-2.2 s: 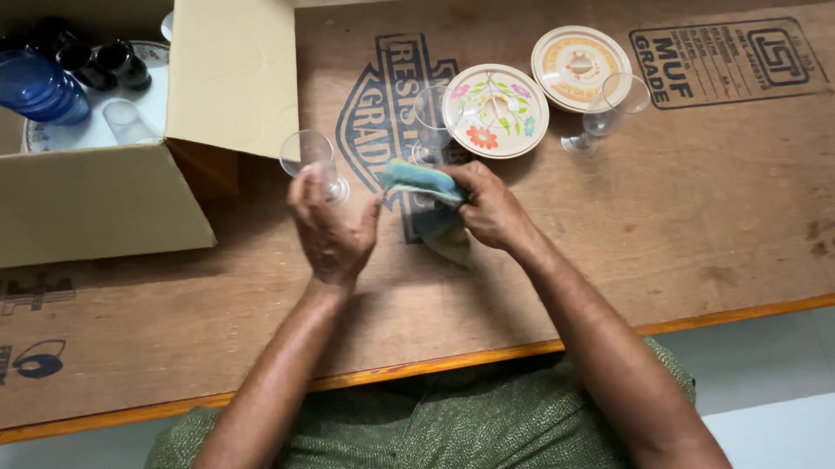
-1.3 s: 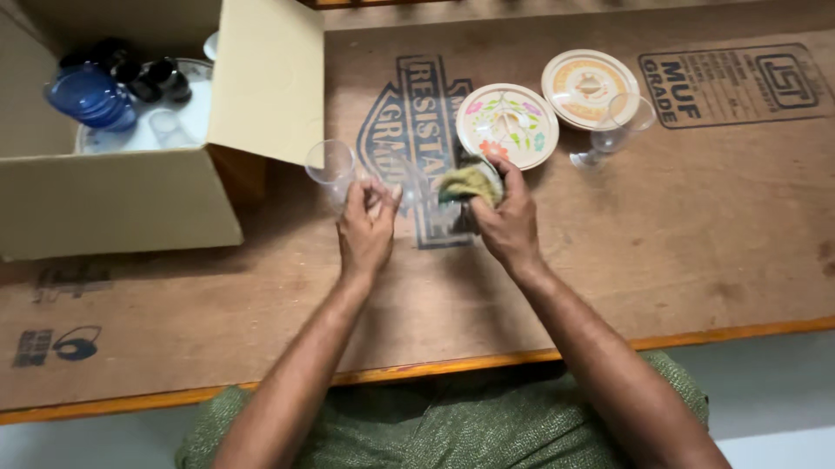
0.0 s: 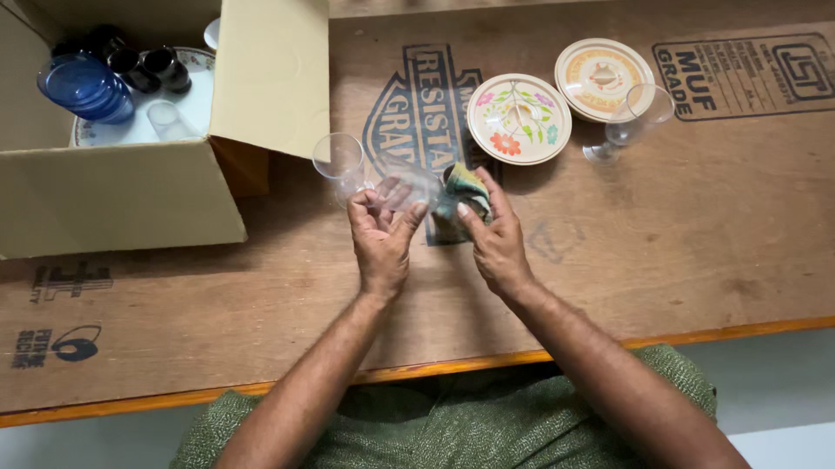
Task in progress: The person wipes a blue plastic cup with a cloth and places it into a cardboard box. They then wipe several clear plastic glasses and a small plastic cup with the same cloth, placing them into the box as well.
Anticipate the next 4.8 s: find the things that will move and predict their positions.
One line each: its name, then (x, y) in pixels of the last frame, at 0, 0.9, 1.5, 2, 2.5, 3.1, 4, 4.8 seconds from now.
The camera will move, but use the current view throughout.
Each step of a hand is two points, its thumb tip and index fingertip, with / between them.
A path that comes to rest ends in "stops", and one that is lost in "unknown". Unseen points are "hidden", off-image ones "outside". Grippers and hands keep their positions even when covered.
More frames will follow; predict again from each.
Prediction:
green and yellow cloth: (463, 195) (488, 178) (475, 178) (450, 201) (446, 200) (450, 214) (459, 207) (446, 196)
clear plastic stemmed glass: (407, 185) (416, 192) (432, 209) (433, 211) (434, 206) (432, 214) (447, 208) (431, 188)
left hand: (421, 210)/(384, 194) (437, 215)/(392, 151) (426, 245)/(422, 180) (428, 243)/(431, 181) (418, 228)/(418, 181) (405, 214)/(423, 190) (423, 213)/(447, 186) (429, 205)/(425, 172)
right hand: (462, 206)/(478, 168) (524, 161)/(504, 150) (502, 182)/(504, 166) (474, 235)/(455, 219) (476, 213)/(454, 186) (483, 269)/(450, 229) (446, 261)/(439, 197) (439, 257)/(438, 202)

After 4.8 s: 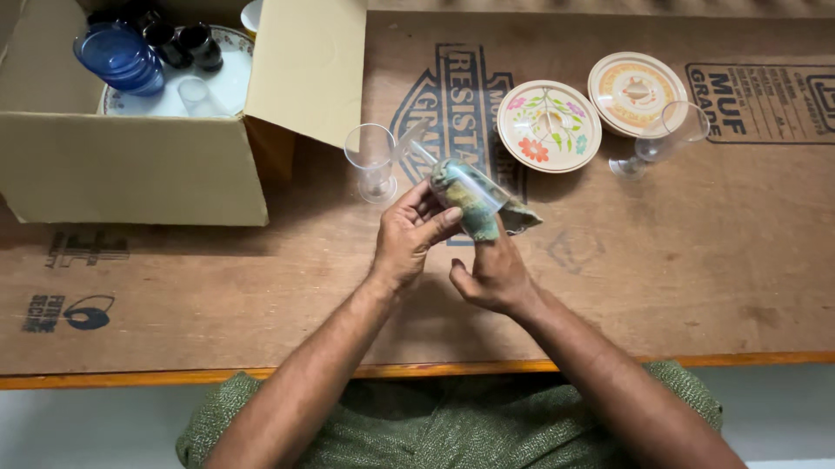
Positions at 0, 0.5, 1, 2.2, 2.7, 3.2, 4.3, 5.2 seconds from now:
green and yellow cloth: (472, 199) (463, 210) (474, 205) (502, 183) (526, 183) (493, 198) (572, 171) (515, 208)
clear plastic stemmed glass: (459, 190) (450, 202) (458, 190) (476, 217) (443, 187) (448, 212) (438, 265) (418, 197)
round clear plastic glass base: hidden hidden hidden hidden hidden hidden (559, 158) (510, 185)
left hand: (457, 207)/(454, 174) (455, 205)/(457, 177) (459, 204)/(455, 185) (457, 253)/(458, 207) (448, 210)/(431, 189) (456, 226)/(440, 202) (457, 244)/(451, 252) (434, 203)/(388, 181)
right hand: (459, 260)/(464, 205) (456, 275)/(454, 206) (455, 261)/(461, 205) (488, 201)/(487, 165) (513, 188)/(524, 165) (500, 200)/(490, 186) (574, 149)/(568, 151) (525, 171)/(511, 173)

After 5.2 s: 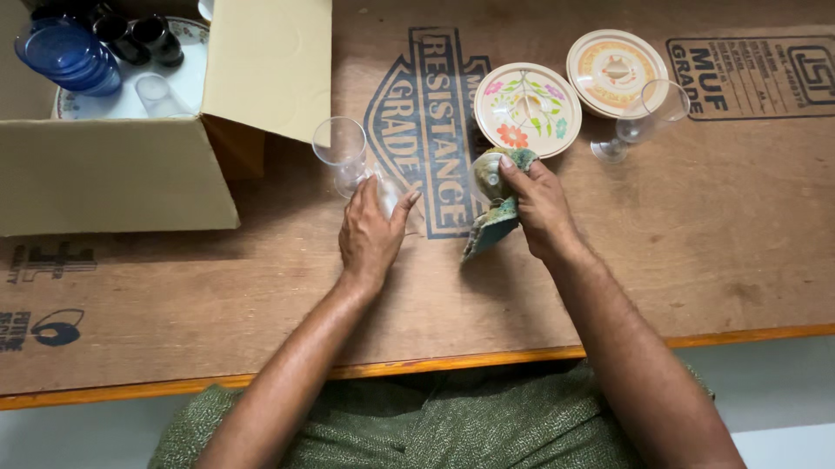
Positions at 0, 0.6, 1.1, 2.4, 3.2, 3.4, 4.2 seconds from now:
green and yellow cloth: (497, 198) (469, 219) (442, 167) (445, 183) (446, 208) (446, 227) (484, 212)
clear plastic stemmed glass: (389, 193) (371, 183) (371, 183) (371, 183) (371, 183) (371, 183) (378, 201)
round clear plastic glass base: (492, 175) (439, 197) (424, 202) (428, 205) (426, 182) (426, 181) hidden
left hand: (415, 195)/(368, 175) (445, 213)/(431, 172) (421, 197)/(433, 180) (411, 193)/(422, 197) (410, 185)/(416, 177) (409, 188)/(413, 178) (392, 229)/(383, 190)
right hand: (506, 159)/(492, 162) (461, 190)/(447, 179) (427, 213)/(431, 164) (456, 221)/(433, 179) (431, 199)/(426, 189) (435, 200)/(429, 199) (475, 217)/(489, 199)

